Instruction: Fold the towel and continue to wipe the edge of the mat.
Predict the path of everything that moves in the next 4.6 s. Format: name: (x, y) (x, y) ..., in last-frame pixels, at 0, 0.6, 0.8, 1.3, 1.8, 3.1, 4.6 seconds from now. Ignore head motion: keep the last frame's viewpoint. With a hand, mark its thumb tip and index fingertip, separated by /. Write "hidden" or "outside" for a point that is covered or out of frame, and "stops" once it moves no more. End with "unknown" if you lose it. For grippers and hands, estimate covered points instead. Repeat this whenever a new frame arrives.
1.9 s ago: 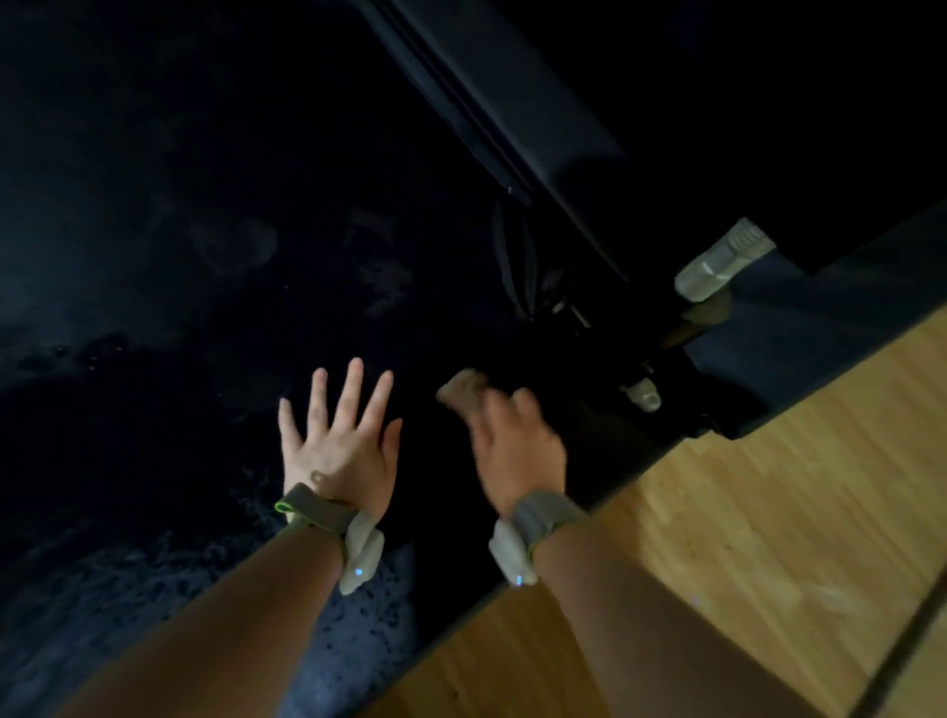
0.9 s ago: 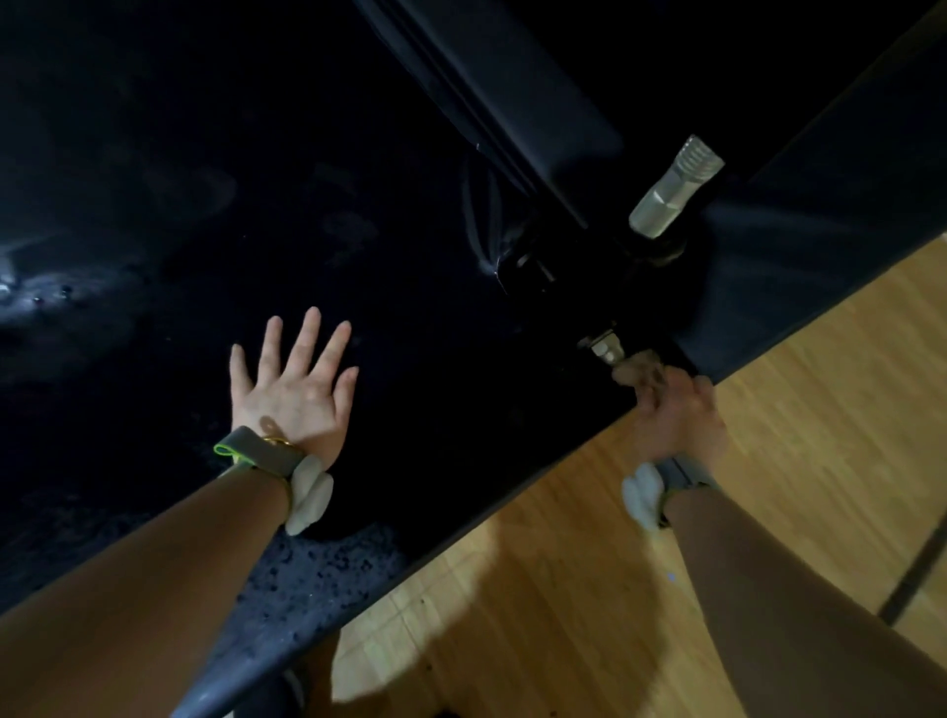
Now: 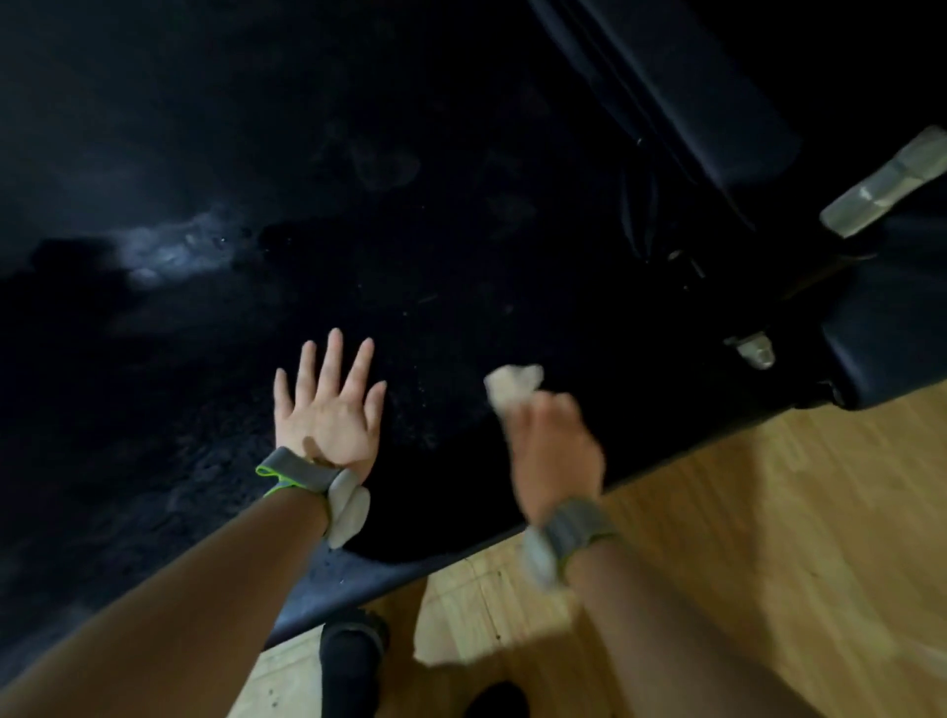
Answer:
small beige towel: (513, 386) (448, 399) (545, 314) (508, 272) (509, 255) (363, 198) (481, 119)
left hand: (379, 384)/(363, 343) (382, 384)/(368, 340) (381, 382)/(368, 337) (381, 384)/(369, 339) (351, 322)/(345, 303) (321, 180)/(322, 155) (320, 96)/(312, 83)
right hand: (523, 400)/(525, 398) (459, 410)/(472, 407) (557, 319)/(572, 321) (513, 289)/(529, 286) (526, 256)/(537, 243) (355, 202)/(370, 196) (478, 122)/(497, 127)

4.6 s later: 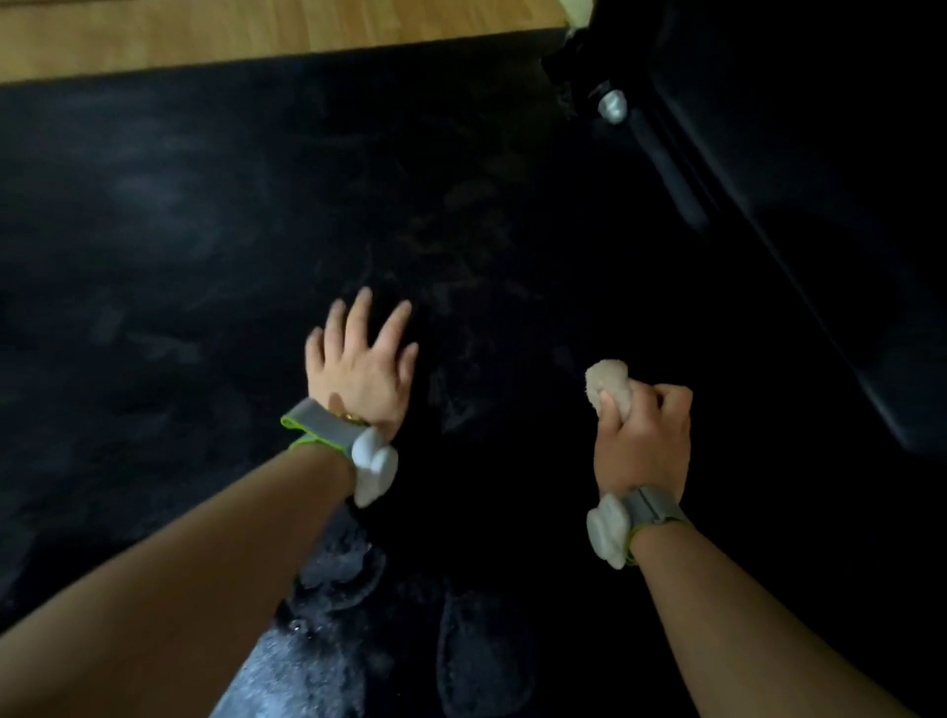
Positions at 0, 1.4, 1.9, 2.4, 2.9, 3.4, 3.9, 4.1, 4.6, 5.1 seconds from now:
small beige towel: (608, 383) (432, 319) (413, 307) (418, 305) (477, 293) (500, 321) (489, 326) (510, 349) (516, 323) (454, 357)
left hand: (408, 347)/(398, 318) (409, 346)/(401, 308) (403, 347)/(393, 318) (279, 418)/(252, 371) (320, 468)/(253, 359) (311, 499)/(253, 362) (287, 588)/(289, 402) stops
right hand: (606, 396)/(626, 392) (442, 326)/(449, 323) (410, 336)/(427, 318) (417, 313)/(433, 295) (482, 297)/(506, 291) (511, 332)/(532, 329) (492, 310)/(493, 301) (512, 344)/(521, 331) (517, 342)/(548, 327) (463, 374)/(476, 361)

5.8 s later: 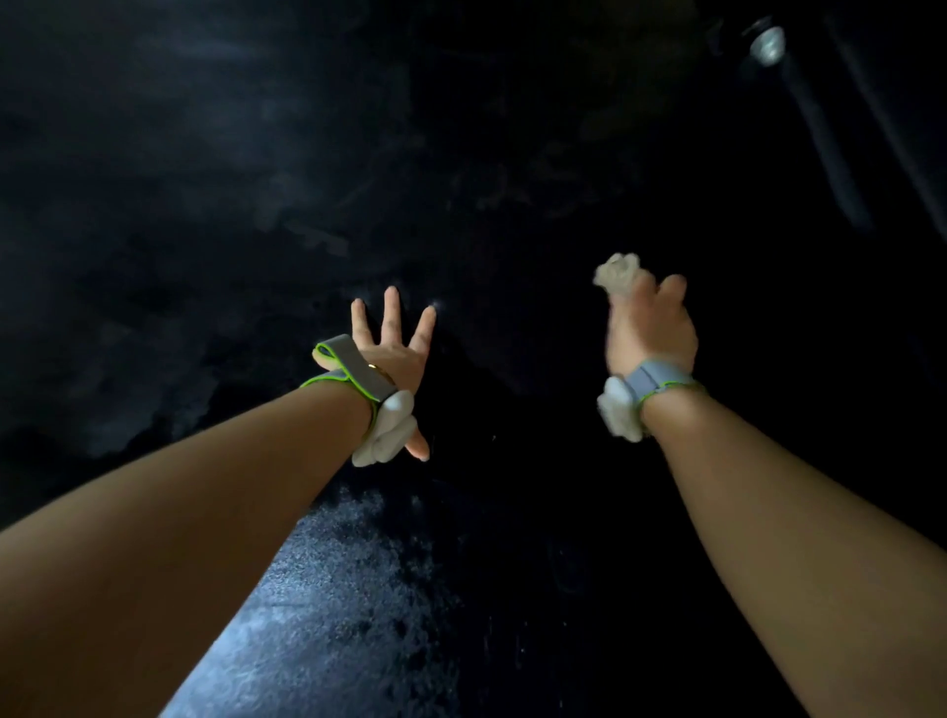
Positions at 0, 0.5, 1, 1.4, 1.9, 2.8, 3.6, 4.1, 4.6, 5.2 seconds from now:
small beige towel: (617, 274) (603, 300) (599, 298) (577, 305) (627, 354) (585, 426) (596, 518) (651, 526) (641, 589) (604, 649)
left hand: (416, 467)/(426, 310) (406, 465)/(425, 304) (415, 465)/(427, 311) (419, 465)/(430, 309) (419, 464)/(432, 310) (385, 592)/(404, 419) outside/(459, 549) outside/(462, 548) outside/(462, 548) outside/(462, 549)
right hand: (615, 289)/(638, 291) (605, 310)/(638, 304) (619, 328)/(630, 303) (585, 324)/(597, 322) (630, 374)/(648, 360) (570, 442)/(585, 433) (581, 544)/(606, 548) (649, 551)/(656, 536) (646, 622)/(661, 602) (625, 694)/(629, 647)

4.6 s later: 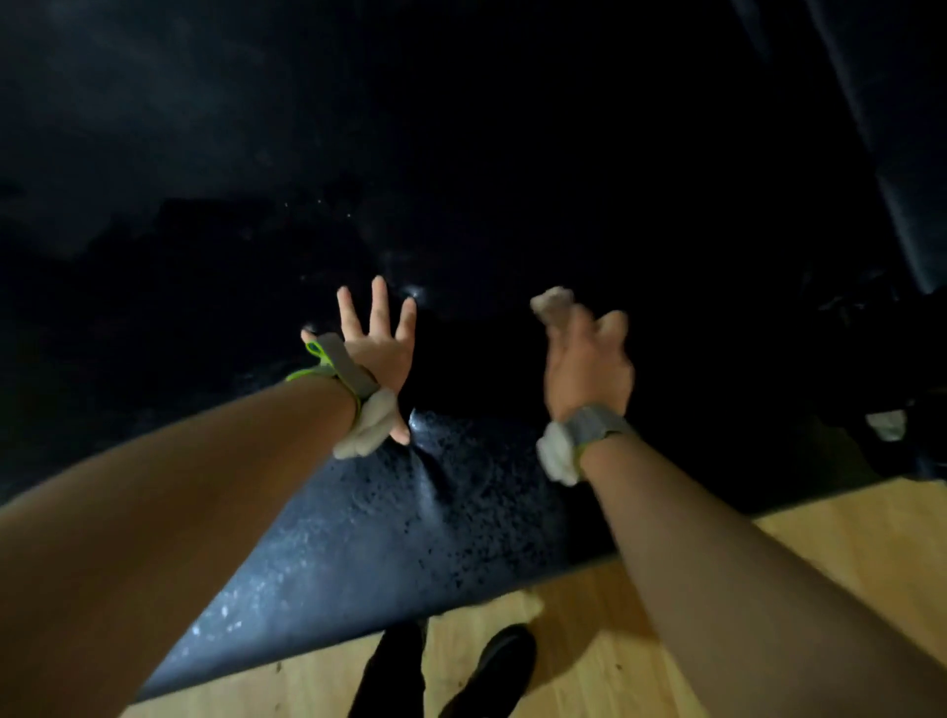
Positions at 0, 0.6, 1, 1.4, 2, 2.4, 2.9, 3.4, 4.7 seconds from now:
small beige towel: (553, 308) (528, 357) (503, 380) (421, 468) (450, 504) (514, 488) (600, 451) (626, 404) (584, 365)
left hand: (400, 447)/(407, 302) (405, 445)/(406, 301) (413, 560)/(401, 404) (406, 575)/(402, 413) (402, 584)/(401, 418) (400, 581)/(403, 413) (396, 575)/(400, 414) (400, 575)/(398, 413) (290, 609)/(302, 446)
right hand: (557, 327)/(572, 318) (546, 385)/(548, 355) (523, 396)/(503, 394) (424, 495)/(421, 475) (462, 520)/(475, 515) (531, 521)/(534, 486) (608, 477)/(617, 453) (615, 434)/(621, 418) (593, 396)/(615, 370)

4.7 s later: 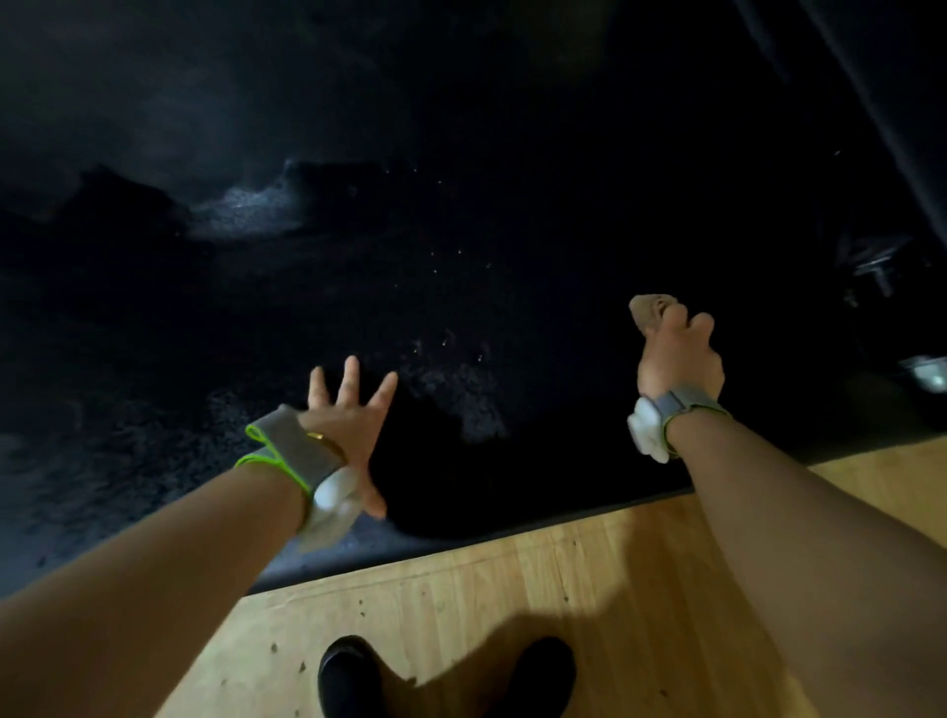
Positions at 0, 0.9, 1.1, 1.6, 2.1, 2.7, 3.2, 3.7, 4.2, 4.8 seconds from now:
small beige towel: (651, 312) (447, 392) (589, 353) (634, 412) (520, 317) (476, 280) (413, 312) (507, 209) (489, 161) (460, 150)
left hand: (380, 514)/(395, 370) (372, 527)/(392, 380) (358, 497)/(394, 375) (379, 529)/(396, 377) (374, 516)/(396, 376) (362, 480)/(393, 372) (344, 346)/(356, 239) (335, 321)/(346, 209) (341, 323)/(347, 210) (306, 211)/(321, 111)
right hand: (662, 338)/(680, 317) (477, 409)/(477, 404) (603, 369)/(614, 365) (639, 440)/(652, 436) (536, 332)/(549, 331) (484, 298)/(500, 293) (437, 339)/(441, 331) (506, 224)/(525, 218) (494, 176)/(511, 179) (469, 155)/(485, 157)

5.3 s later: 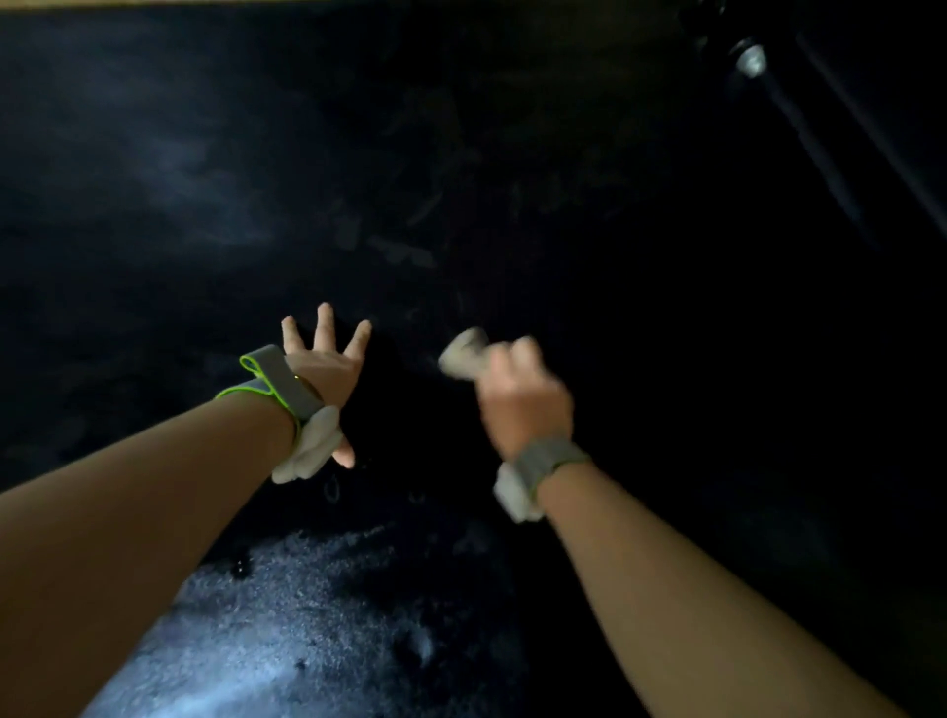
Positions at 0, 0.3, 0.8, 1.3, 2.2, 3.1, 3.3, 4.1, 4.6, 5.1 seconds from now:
small beige towel: (465, 355) (398, 355) (363, 304) (334, 276) (306, 282) (305, 279) (379, 240) (340, 267) (386, 230) (200, 315)
left hand: (341, 463)/(361, 318) (345, 469)/(362, 318) (344, 470)/(364, 321) (341, 469)/(365, 324) (346, 397)/(366, 329) (348, 399)/(363, 337) (328, 400)/(357, 320) (208, 417)/(239, 286) (152, 437)/(188, 285) (160, 434)/(191, 287)
right hand: (501, 355)/(502, 360) (426, 375)/(430, 373) (385, 314)/(391, 309) (353, 288)/(361, 284) (319, 288)/(334, 276) (321, 289)/(335, 278) (400, 249)/(409, 245) (352, 277)/(376, 269) (378, 237)/(411, 228) (207, 335)/(218, 307)

